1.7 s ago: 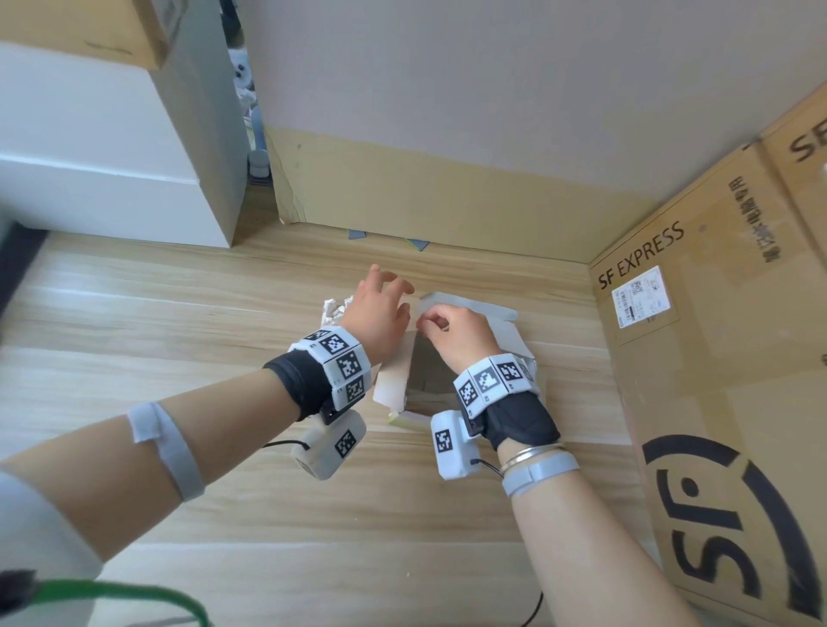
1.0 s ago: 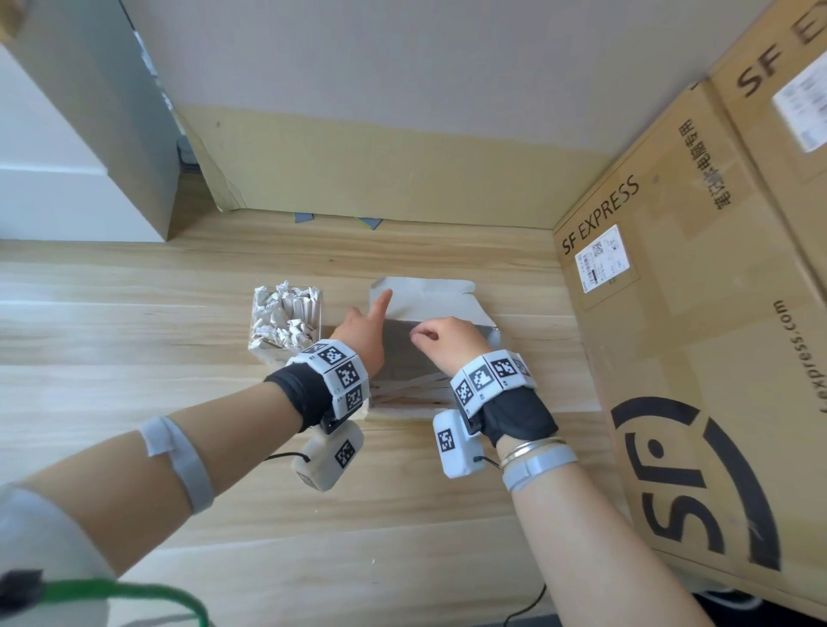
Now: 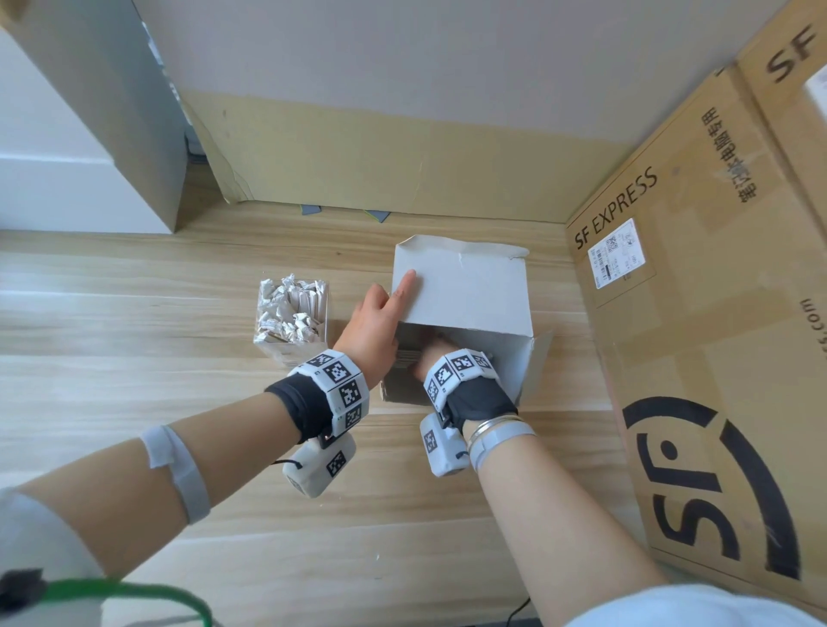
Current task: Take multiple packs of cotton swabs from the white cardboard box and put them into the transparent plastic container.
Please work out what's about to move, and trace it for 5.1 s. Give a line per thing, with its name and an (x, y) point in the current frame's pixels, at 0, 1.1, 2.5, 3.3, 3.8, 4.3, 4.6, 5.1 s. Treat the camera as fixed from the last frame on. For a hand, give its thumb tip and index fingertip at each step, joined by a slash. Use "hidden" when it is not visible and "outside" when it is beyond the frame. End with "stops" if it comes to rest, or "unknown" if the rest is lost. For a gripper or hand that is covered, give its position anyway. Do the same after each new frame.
white cardboard box: (463, 339) (465, 339) (430, 330) stops
transparent plastic container of cotton swabs: (292, 318) (292, 318) (292, 318) (292, 318) (292, 318) (294, 325) (297, 283) (298, 213)
bunch of cotton swab packs: hidden hidden (343, 251) (308, 293) hidden hidden hidden hidden
left hand: (379, 337)/(404, 269) (373, 336)/(406, 275) (314, 309)/(317, 270) (286, 293)/(292, 250) (285, 293)/(279, 244) (292, 295)/(282, 245) (288, 251)/(276, 199) (270, 182)/(272, 150)
right hand: (421, 355)/(425, 341) (423, 362)/(422, 354) (303, 215)/(331, 235) (287, 296)/(288, 282) (290, 300)/(297, 251) (307, 277)/(329, 272) (325, 236)/(333, 237) (337, 185)/(331, 201)

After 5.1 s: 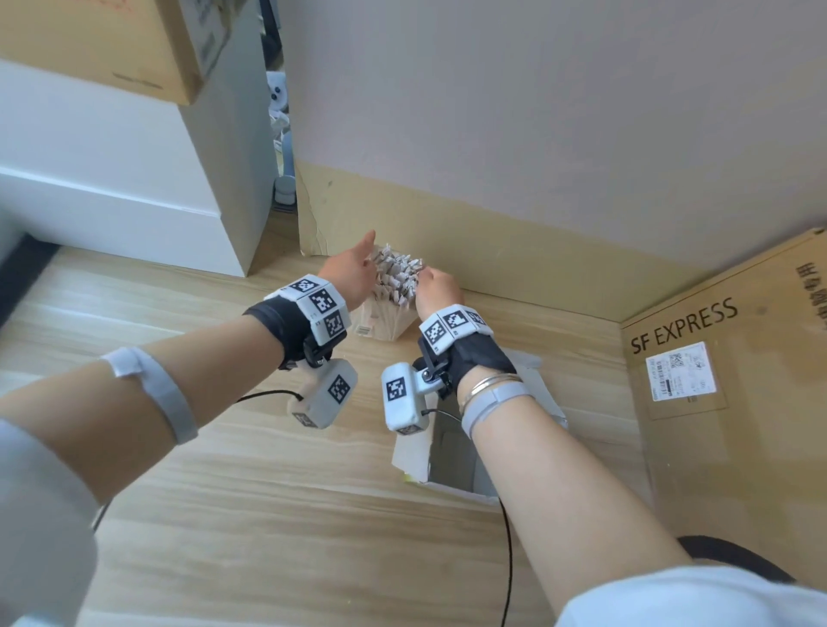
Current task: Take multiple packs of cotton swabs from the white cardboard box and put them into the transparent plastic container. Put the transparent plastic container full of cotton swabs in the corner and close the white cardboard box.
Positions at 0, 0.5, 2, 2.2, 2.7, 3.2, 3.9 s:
white cardboard box: (468, 437) (468, 437) (476, 432) (458, 431) (449, 434) (439, 434) (449, 436)
left hand: (364, 258)/(368, 225) (369, 265)/(368, 230) (434, 414)/(447, 352) (398, 407)/(420, 357) (379, 408)/(400, 352) (403, 368)/(392, 339) (400, 412)/(392, 382)
right hand: (427, 269)/(413, 279) (426, 268)/(421, 269) (519, 391)/(501, 383) (513, 405)/(526, 369) (534, 418)/(530, 398) (523, 395)/(525, 382) (523, 415)/(520, 398)

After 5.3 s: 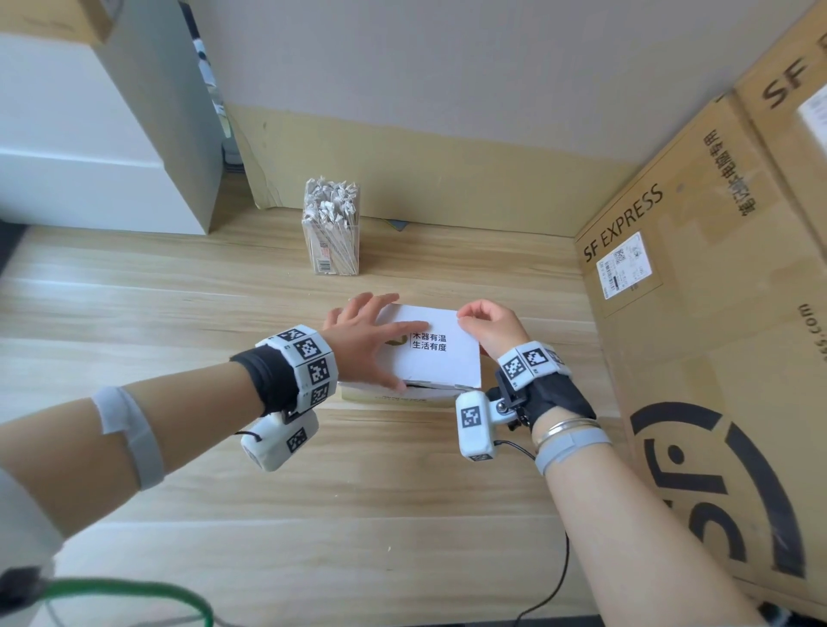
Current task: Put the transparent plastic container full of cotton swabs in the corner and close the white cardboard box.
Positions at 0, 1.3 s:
white cardboard box: (416, 353) (437, 245)
left hand: (408, 384)/(426, 323) (410, 245)/(408, 210)
right hand: (460, 318)/(457, 316) (467, 232)/(503, 201)

